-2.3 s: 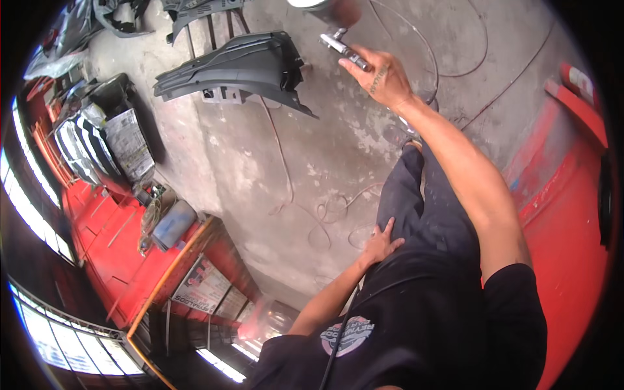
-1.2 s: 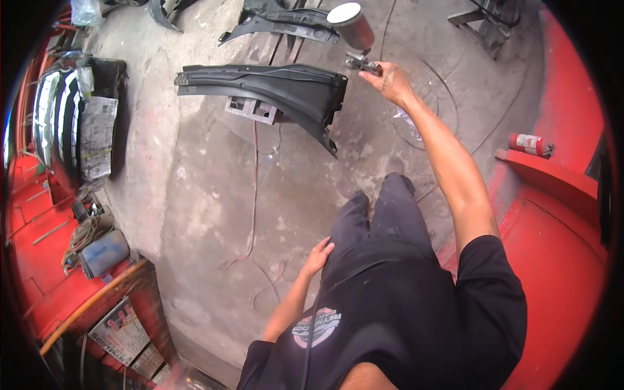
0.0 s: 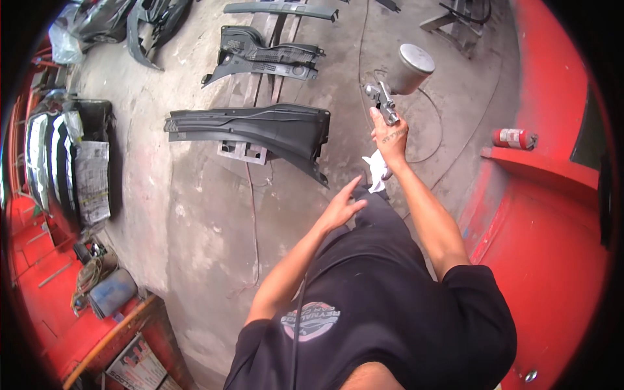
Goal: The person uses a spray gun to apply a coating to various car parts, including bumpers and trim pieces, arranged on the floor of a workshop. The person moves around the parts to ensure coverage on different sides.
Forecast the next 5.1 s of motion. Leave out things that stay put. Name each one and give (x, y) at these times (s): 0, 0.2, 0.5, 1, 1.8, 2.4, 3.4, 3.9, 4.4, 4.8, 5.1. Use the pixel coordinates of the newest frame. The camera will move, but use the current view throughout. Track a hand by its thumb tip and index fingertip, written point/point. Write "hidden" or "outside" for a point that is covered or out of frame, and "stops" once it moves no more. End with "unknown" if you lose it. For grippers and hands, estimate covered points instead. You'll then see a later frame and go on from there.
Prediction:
metal spray gun with paint cup: (394, 85) (396, 109) (403, 188) (399, 370) outside (284, 262) (291, 236) (312, 239) (231, 189) (251, 203) (199, 181)
air hose with white rag wrap: (380, 187) (369, 211) (337, 255) (345, 294) (277, 334) (230, 278) (216, 246) (230, 257) (213, 255) (208, 249) (184, 239)
left hand: (365, 202)/(362, 179) (378, 214)/(385, 200) (342, 256)/(351, 250) (354, 272)/(364, 266) (279, 299)/(285, 296) (206, 263)/(210, 257) (186, 245)/(189, 236) (184, 253)/(190, 242) (190, 252)/(192, 238) (178, 254)/(182, 243) (107, 252)/(115, 251)
right hand: (374, 110)/(376, 118) (373, 129)/(370, 133) (373, 201)/(371, 199) (380, 358)/(387, 349) (308, 384)/(313, 382) (263, 259)/(269, 258) (270, 228)/(275, 232) (293, 233)/(295, 236) (216, 204)/(224, 203) (233, 205)/(242, 208) (188, 194)/(198, 196)

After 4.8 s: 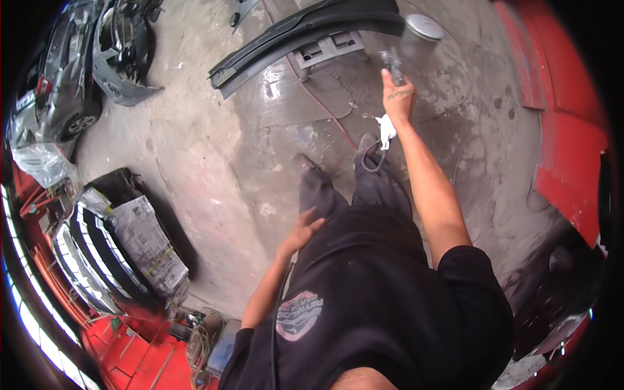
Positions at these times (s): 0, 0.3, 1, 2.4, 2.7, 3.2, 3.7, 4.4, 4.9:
metal spray gun with paint cup: (404, 54) (319, 70) (284, 84) (207, 101) (178, 119) (185, 107) (224, 62) (231, 16) (244, 4)
air hose with white rag wrap: (372, 168) (329, 180) (279, 186) (216, 189) (187, 193) (183, 186) (204, 168) (209, 134) (206, 107)
left hand: (323, 221)/(315, 208) (216, 254)/(237, 238) (106, 330)/(115, 333) (223, 157)/(229, 154) (194, 167)/(200, 163) (194, 162)/(203, 158) (179, 182)/(183, 182) (188, 183)/(193, 182) (222, 131)/(221, 110)
right hand: (383, 70)/(389, 78) (308, 101)/(321, 102) (269, 110)/(284, 114) (201, 125)/(213, 127) (173, 140)/(184, 140) (178, 131)/(188, 131) (211, 83)/(227, 83) (214, 41)/(228, 42) (224, 21)/(235, 27)

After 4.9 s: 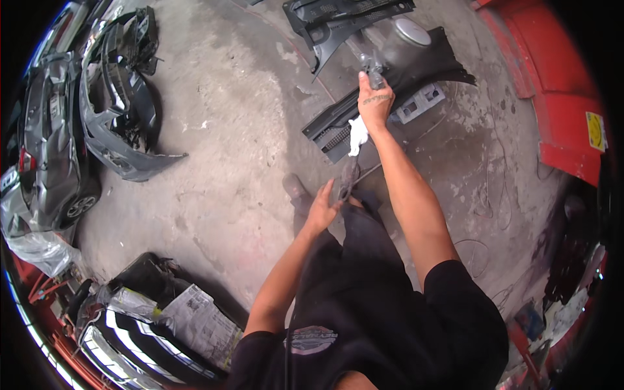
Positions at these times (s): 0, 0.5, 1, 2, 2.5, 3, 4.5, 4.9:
metal spray gun with paint cup: (386, 57) (350, 56) (337, 61) (310, 56) (307, 20) (391, 27) (459, 6) (437, 19)
air hose with white rag wrap: (349, 183) (337, 179) (320, 177) (294, 179) (279, 165) (321, 176) (422, 136) (436, 154)
left hand: (340, 203)/(331, 179) (349, 204)/(342, 183) (341, 193)/(333, 186) (317, 201)/(315, 189) (289, 193)/(286, 188) (311, 212)/(312, 198) (396, 188)/(390, 174) (384, 201)/(389, 191)
right hand: (362, 73)/(367, 82) (329, 80)/(334, 88) (316, 87)/(324, 92) (290, 81)/(300, 83) (283, 43)/(298, 47) (364, 45)/(373, 52) (443, 6)/(444, 14) (432, 32)/(431, 42)

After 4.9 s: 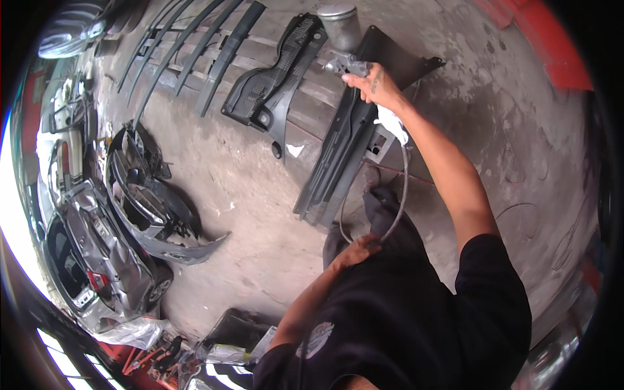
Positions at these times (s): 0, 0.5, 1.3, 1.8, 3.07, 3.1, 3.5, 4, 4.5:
metal spray gun with paint cup: (344, 51) (365, 61) (364, 66) (362, 78) (334, 80) (328, 81) (282, 95) (242, 126) (383, 51)
air hose with white rag wrap: (401, 207) (405, 214) (414, 217) (411, 222) (371, 222) (370, 222) (372, 219) (359, 225) (388, 223)
left hand: (373, 253)/(380, 237) (374, 256)/(375, 243) (382, 254)/(382, 243) (374, 260)/(374, 251) (364, 265)/(368, 259) (362, 266)/(368, 260) (368, 259)/(371, 252) stops
right hand: (345, 76)/(354, 81) (363, 85)/(370, 91) (366, 91)/(375, 92) (367, 105)/(373, 106) (320, 112)/(328, 111) (317, 113)/(325, 111) (289, 122)/(298, 117) (254, 153)/(262, 144) (371, 79)/(382, 79)

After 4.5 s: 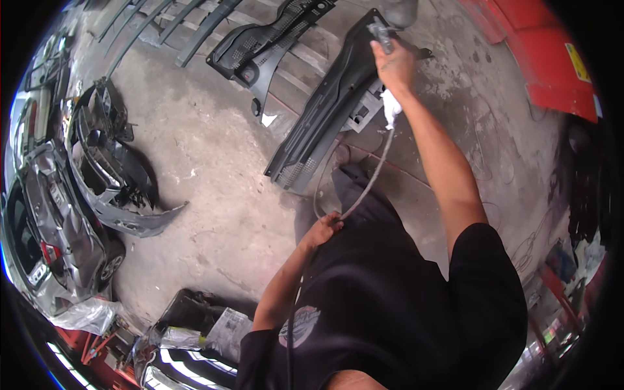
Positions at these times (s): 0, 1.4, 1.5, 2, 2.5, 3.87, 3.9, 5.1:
metal spray gun with paint cup: (389, 22) (391, 29) (392, 27) (287, 163) (345, 94) (425, 84) (429, 86) (451, 54)
air hose with white rag wrap: (369, 186) (406, 195) (404, 194) (391, 233) (385, 237) (429, 211) (431, 209) (443, 177)
left hand: (343, 224)/(341, 219) (365, 223)/(365, 215) (364, 225)/(363, 217) (349, 240)/(349, 235) (358, 250)/(357, 243) (374, 237)/(369, 234) (372, 239)/(367, 236) (391, 225)/(388, 221)
right hand: (372, 43)/(381, 47) (389, 48)/(402, 46) (387, 46)/(396, 41) (307, 188)/(322, 179) (342, 122)/(355, 110) (432, 107)/(429, 110) (432, 112)/(428, 116) (449, 66)/(445, 64)

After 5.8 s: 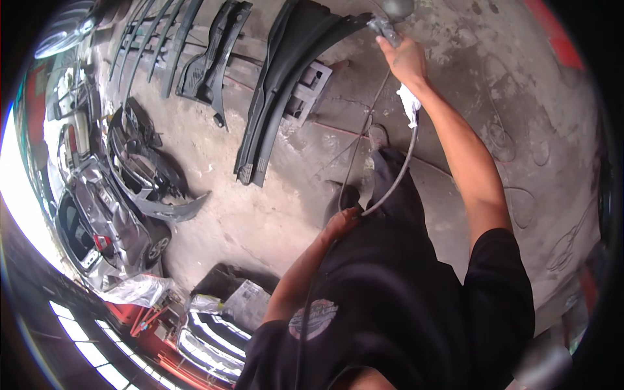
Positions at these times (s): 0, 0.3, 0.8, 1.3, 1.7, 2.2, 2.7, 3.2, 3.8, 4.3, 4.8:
metal spray gun with paint cup: (388, 19) (325, 76) (430, 26) (426, 33) (336, 88) (308, 110) (274, 191) (254, 201) (221, 154) (153, 145) (140, 127)
air hose with white rag wrap: (395, 183) (394, 209) (396, 180) (400, 182) (392, 214) (384, 223) (343, 255) (297, 268) (236, 237) (188, 215) (168, 200)
left hand: (359, 223)/(358, 217) (352, 229)/(352, 221) (362, 221)/(360, 214) (361, 221)/(358, 218) (355, 232)/(353, 228) (350, 236)/(351, 233) (320, 251)/(318, 243) (276, 256)/(275, 250) (231, 239)/(227, 233) (185, 213)/(183, 208) (172, 198)/(172, 193)
right hand: (379, 40)/(388, 39) (338, 105)/(347, 106) (409, 41)/(419, 48) (409, 48)/(416, 50) (345, 113)/(352, 103) (318, 139)/(331, 119) (288, 213)/(295, 197) (262, 220)/(270, 213) (217, 165)/(228, 165) (158, 163)/(165, 157) (143, 143)/(151, 136)

